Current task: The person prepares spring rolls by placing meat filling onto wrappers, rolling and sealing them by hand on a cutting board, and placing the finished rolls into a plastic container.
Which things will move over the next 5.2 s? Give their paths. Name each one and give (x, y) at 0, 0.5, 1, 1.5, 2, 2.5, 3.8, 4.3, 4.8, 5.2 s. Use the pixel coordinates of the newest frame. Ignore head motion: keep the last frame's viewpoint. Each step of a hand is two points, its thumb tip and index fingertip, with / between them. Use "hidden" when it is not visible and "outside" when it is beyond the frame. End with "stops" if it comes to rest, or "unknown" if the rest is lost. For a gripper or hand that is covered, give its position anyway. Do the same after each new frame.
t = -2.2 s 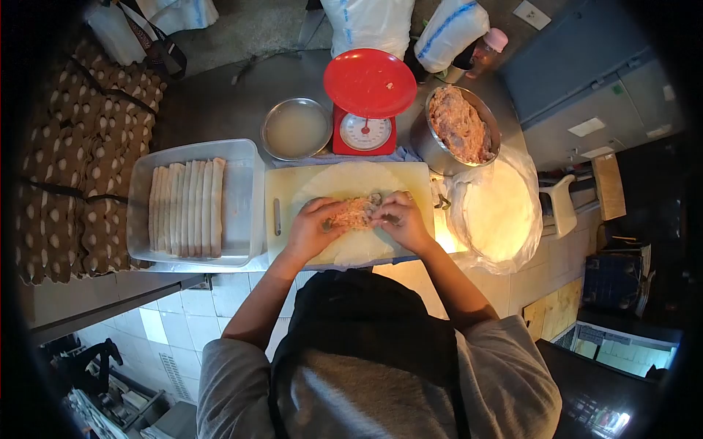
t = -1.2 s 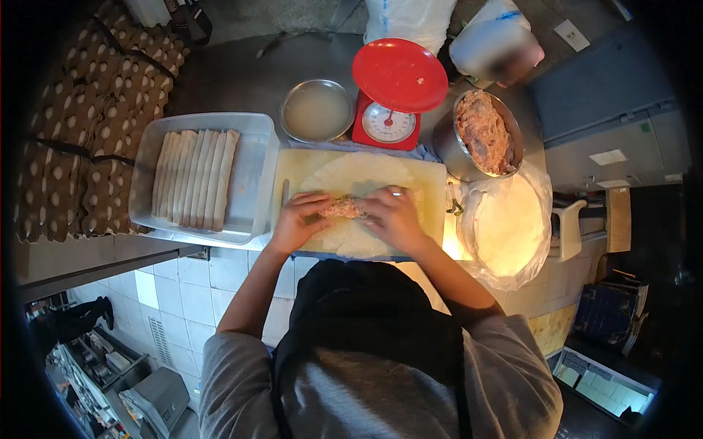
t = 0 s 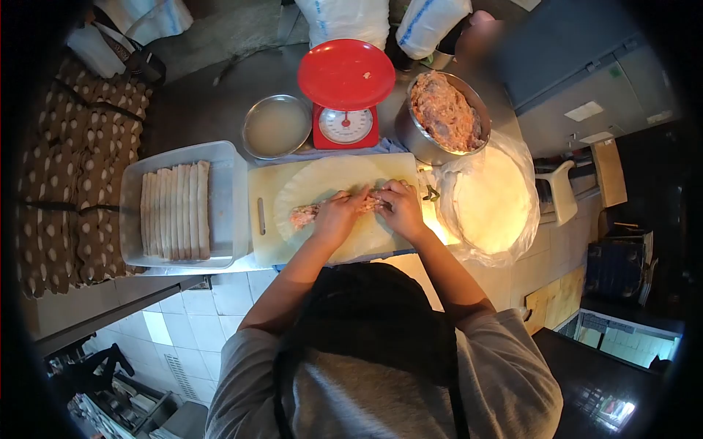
portion of pink meat filling: (341, 207) (342, 209) (339, 211) (322, 214) (317, 215) (345, 207) (338, 210) stops
left hand: (358, 217)/(365, 190) (359, 206)/(362, 182) (316, 225)/(318, 206) (291, 229)/(291, 212) (301, 228)/(301, 212) (338, 221)/(339, 205) (296, 231)/(296, 209) (307, 229)/(307, 213) (360, 218)/(364, 202) (321, 220)/(322, 196)
right hand: (375, 214)/(373, 194) (386, 216)/(385, 198) (377, 216)/(376, 191) (362, 220)/(356, 201) (333, 215)/(331, 211) (363, 211)/(366, 202) (386, 215)/(384, 194) (361, 219)/(359, 203) (379, 216)/(378, 192) (386, 254)/(377, 239)

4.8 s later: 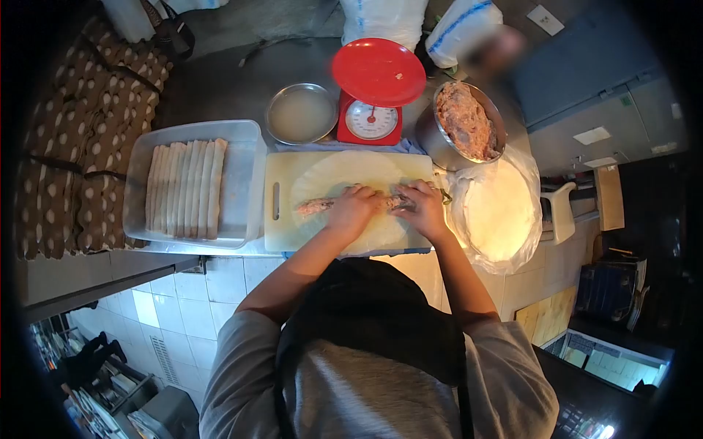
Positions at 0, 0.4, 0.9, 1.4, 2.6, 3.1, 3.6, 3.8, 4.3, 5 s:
left hand: (376, 213)/(381, 197) (340, 211)/(344, 187) (344, 261)/(349, 249) (356, 217)/(361, 195) (328, 221)/(329, 204) (327, 222)/(328, 205) (350, 223)/(349, 206) (348, 224)/(348, 207) (320, 228)/(323, 208) (316, 211)/(320, 187)
right hand: (394, 213)/(396, 190) (398, 251)/(392, 235) (396, 218)/(391, 210) (385, 194)/(382, 184) (373, 214)/(369, 200) (391, 219)/(386, 202) (365, 222)/(362, 205) (365, 222)/(361, 205) (387, 224)/(380, 205) (390, 205)/(388, 187)

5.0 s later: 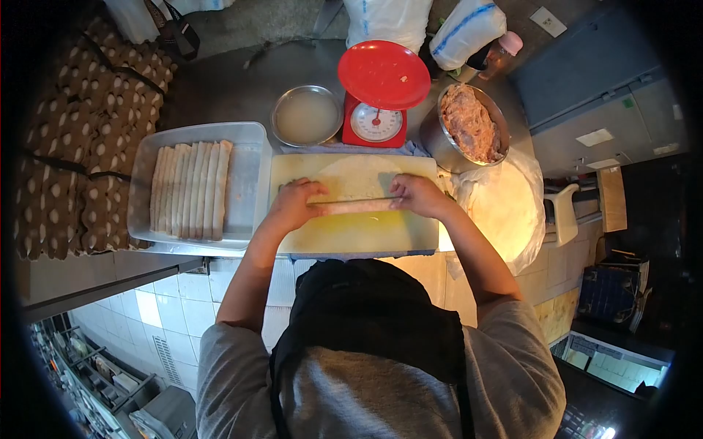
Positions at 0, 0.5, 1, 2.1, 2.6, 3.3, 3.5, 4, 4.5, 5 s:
spring roll wrapper with filling: (356, 205) (360, 200) (358, 179) (354, 180) (347, 187) (356, 186) (354, 187) (354, 186) (360, 187) (359, 172)
left hand: (321, 213)/(325, 189) (354, 230)/(354, 197) (344, 192)/(348, 173) (344, 190)/(347, 171) (333, 202)/(335, 183) (336, 202)/(336, 182) (333, 201)/(335, 180) (331, 205)/(320, 171) (344, 200)/(342, 178) (347, 184)/(350, 168)
right hand: (395, 208)/(393, 189) (375, 232)/(372, 197) (383, 190)/(374, 172) (369, 184)/(362, 172) (301, 152)/(298, 125) (372, 191)/(379, 167) (343, 196)/(345, 170) (331, 194)/(329, 174) (388, 190)/(386, 175) (382, 181)/(376, 166)

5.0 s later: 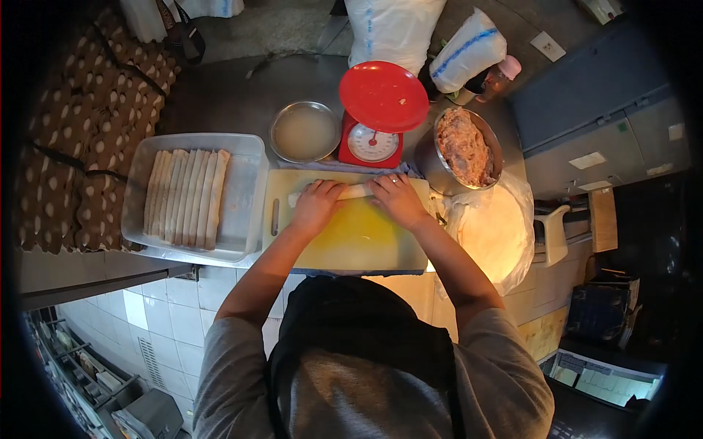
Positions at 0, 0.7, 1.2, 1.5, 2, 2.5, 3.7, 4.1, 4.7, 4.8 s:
spring roll wrapper with filling: (354, 191) (353, 201) (320, 222) (351, 232) (353, 234) (365, 238) (381, 207) (357, 207) (376, 219) (375, 217)
left hand: (341, 202)/(345, 187) (330, 255)/(323, 230) (356, 231)/(333, 231) (383, 237)/(361, 233) (381, 240)/(366, 237) (403, 249)/(378, 249) (333, 207)/(348, 199) (381, 217)/(367, 214) (395, 231)/(384, 225) (396, 230)/(382, 225)
right hand: (375, 201)/(370, 185) (350, 212)/(346, 193) (339, 247)/(339, 223) (364, 298)/(365, 254) (387, 286)/(364, 243) (437, 246)/(380, 232) (422, 215)/(414, 192) (373, 243)/(373, 215) (390, 255)/(389, 226) (392, 254)/(388, 227)

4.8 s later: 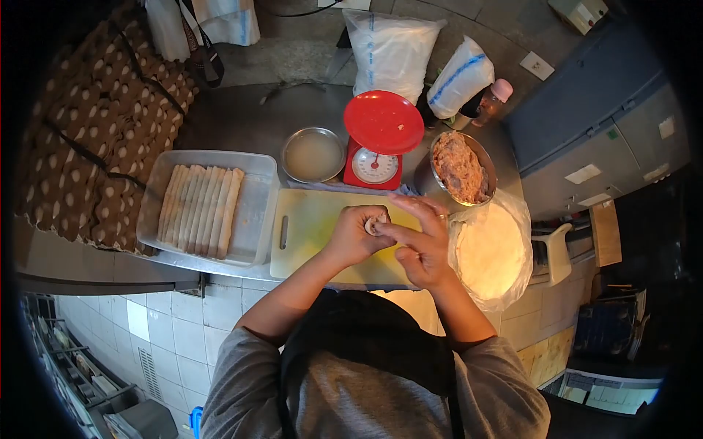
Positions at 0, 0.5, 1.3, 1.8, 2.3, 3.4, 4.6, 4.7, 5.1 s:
spring roll wrapper with filling: (373, 227) (376, 230) (389, 258) (388, 248) (358, 236) (254, 207) (237, 219) stops
left hand: (392, 238)/(380, 234) (397, 246)/(382, 242) (410, 283)/(392, 274) (407, 252)/(390, 249) (323, 208)/(313, 202) (187, 241)/(173, 226) (241, 194)/(238, 191) (240, 193)/(239, 192) (243, 221)/(258, 198)
right hand: (386, 253)/(384, 230) (387, 254)/(381, 231) (452, 267)/(393, 257) (396, 274)/(383, 247) (383, 258)/(382, 229) (246, 205)/(247, 196) (232, 244)/(240, 229) (233, 244)/(239, 231) (232, 232)/(240, 211)

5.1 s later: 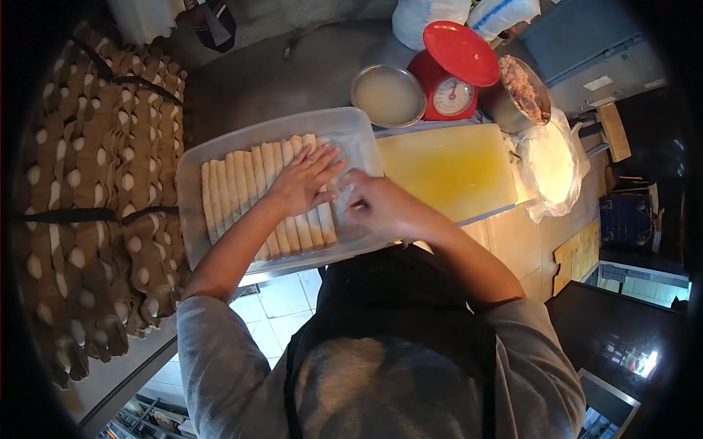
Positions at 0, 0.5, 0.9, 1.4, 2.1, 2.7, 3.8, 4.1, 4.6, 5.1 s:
thin round empty wrapper: (550, 165) (550, 165) (554, 159) (558, 160) (580, 159) (541, 187) (504, 199) (593, 167) (576, 142) hidden
left hand: (335, 195)/(345, 162) (363, 146)/(335, 102) (528, 161)/(532, 145) (545, 173)/(545, 164) (537, 166)/(546, 156) (543, 182)/(530, 153) (524, 200)/(532, 190) (537, 176)/(536, 164) (530, 171)/(519, 157) (533, 166)/(526, 161)
right hand: (353, 212)/(350, 183) (545, 166)/(545, 159) (545, 167)/(546, 162) (546, 167)/(548, 162) (605, 175)/(601, 170) (561, 162)/(558, 161) (498, 208)/(493, 179) (591, 177)/(592, 169) (585, 138)/(590, 138) (552, 162)/(550, 161)

